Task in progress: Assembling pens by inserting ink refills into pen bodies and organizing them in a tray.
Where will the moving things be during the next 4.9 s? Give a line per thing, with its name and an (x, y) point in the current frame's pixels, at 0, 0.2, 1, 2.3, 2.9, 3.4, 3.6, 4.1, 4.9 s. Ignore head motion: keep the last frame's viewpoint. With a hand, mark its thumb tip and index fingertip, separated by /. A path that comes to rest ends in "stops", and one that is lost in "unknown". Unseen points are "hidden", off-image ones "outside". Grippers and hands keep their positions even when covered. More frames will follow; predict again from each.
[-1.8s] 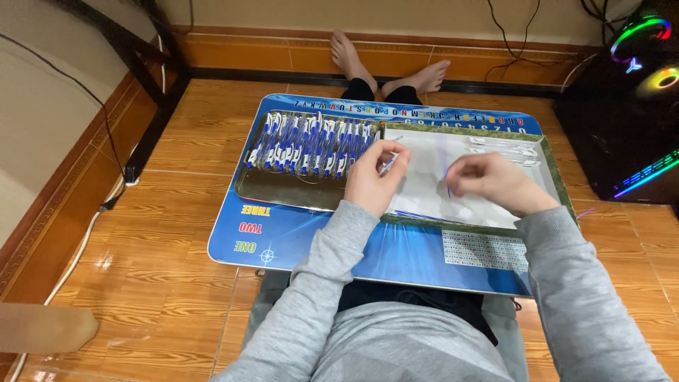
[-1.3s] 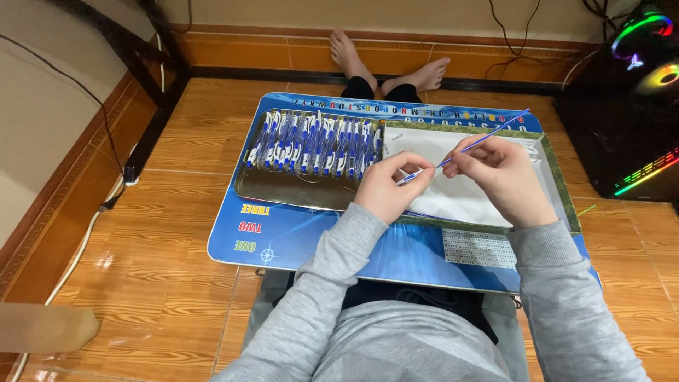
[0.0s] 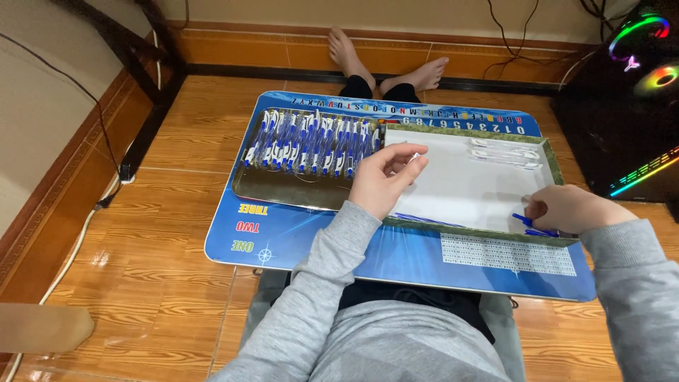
clear pen body with white clip: (406, 164) (404, 167) (416, 176) (433, 172) (321, 132) (284, 113) (287, 98) hidden hidden
blue pen push button: (523, 220) (523, 221) (450, 151) (448, 159) (308, 100) (262, 79) (287, 75) hidden hidden
clear pen body with white clip: (505, 161) (505, 161) (505, 161) (505, 161) (505, 161) (505, 161) (505, 161) (505, 161) (483, 147)
left hand: (424, 165)/(424, 152) (424, 166)/(425, 155) (432, 172)/(435, 167) (443, 176)/(440, 161) (319, 114)/(313, 107) (280, 102)/(268, 86) (288, 94)/(282, 81) (296, 131)/(295, 124) (333, 140)/(334, 132)
right hand: (536, 229)/(530, 223) (533, 227)/(532, 227) (458, 155)/(456, 145) (468, 173)/(468, 140) (476, 181)/(468, 165) (472, 180)/(464, 168) (472, 184)/(463, 172) (467, 182)/(459, 169) (487, 152)/(492, 147)

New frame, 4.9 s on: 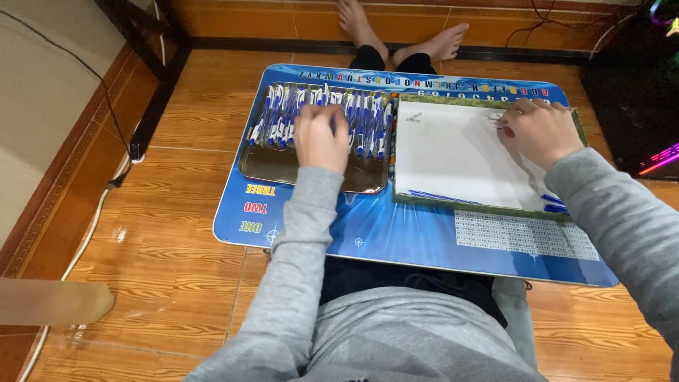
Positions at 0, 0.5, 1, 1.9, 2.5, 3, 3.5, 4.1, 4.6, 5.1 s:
clear pen body with white clip: (501, 123) (441, 132) (438, 144) (414, 123) (387, 114) (399, 141) (408, 143) (407, 142) (405, 144) (407, 157)
small metal spring: (414, 118) (414, 118) hidden hidden hidden hidden (431, 126) hidden hidden hidden
thin blue ink refill: hidden hidden hidden hidden hidden hidden hidden (437, 198) (457, 186) (444, 152)
left hand: (338, 118)/(339, 110) (432, 145)/(435, 125) (428, 159)/(430, 152) (415, 140)/(412, 126) (399, 125)/(399, 116) (414, 140)/(415, 125) (422, 141)/(426, 127) (418, 140)/(425, 126) (413, 141)/(420, 128) (428, 153)/(430, 150)
right hand: (505, 129)/(510, 124) (447, 124)/(452, 112) (407, 132)/(403, 117) (421, 129)/(424, 129) (409, 131)/(410, 132) (436, 108)/(431, 100) (443, 129)/(437, 120) (422, 196)/(425, 194) (433, 182)/(431, 177) (454, 160)/(445, 156)

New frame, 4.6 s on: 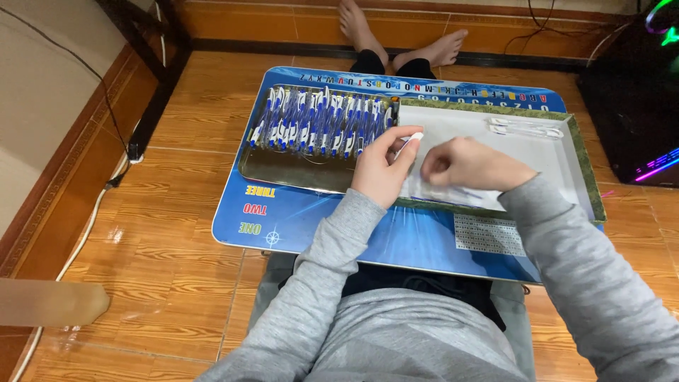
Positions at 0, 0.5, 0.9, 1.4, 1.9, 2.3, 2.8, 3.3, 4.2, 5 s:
clear pen body with white clip: (405, 146) (408, 159) (407, 160) (402, 156) (412, 162) (407, 159) (412, 154) (412, 155) (433, 170) (428, 167)
thin blue ink refill: (456, 189) (444, 155) (447, 155) (477, 107) (481, 109) (485, 113) hidden hidden hidden hidden
blue pen push button: hidden hidden hidden hidden hidden hidden (552, 213) (548, 211) (476, 146) (439, 136)
left hand: (413, 144)/(420, 130) (428, 156)/(429, 153) (424, 155)/(425, 153) (422, 149)/(423, 144) (434, 156)/(434, 151) (430, 155)/(431, 148) (431, 153)/(430, 143) (430, 154)/(432, 145) (453, 166)/(457, 161) (446, 159)/(449, 161)
right hand: (432, 184)/(430, 180) (453, 162)/(445, 158) (459, 162)/(446, 153) (475, 127)/(474, 124) (474, 124)/(476, 112) (474, 123)/(469, 120) (482, 174)/(482, 155) (555, 217)/(550, 204) (492, 143)/(497, 130) (463, 160)/(457, 152)

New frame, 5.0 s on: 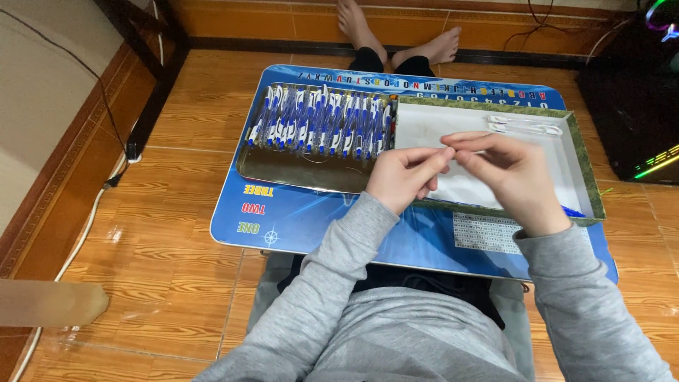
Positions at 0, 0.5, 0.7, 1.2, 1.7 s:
clear pen body with white clip: (428, 164) (410, 157) (398, 143) (371, 126) (334, 105)
blue pen push button: (438, 133) (419, 128) (403, 128) (376, 104) (337, 97)
left hand: (445, 157)/(448, 158) (416, 139)/(419, 120) (401, 135)/(410, 124) (370, 115)/(375, 118) (347, 103)/(344, 95)

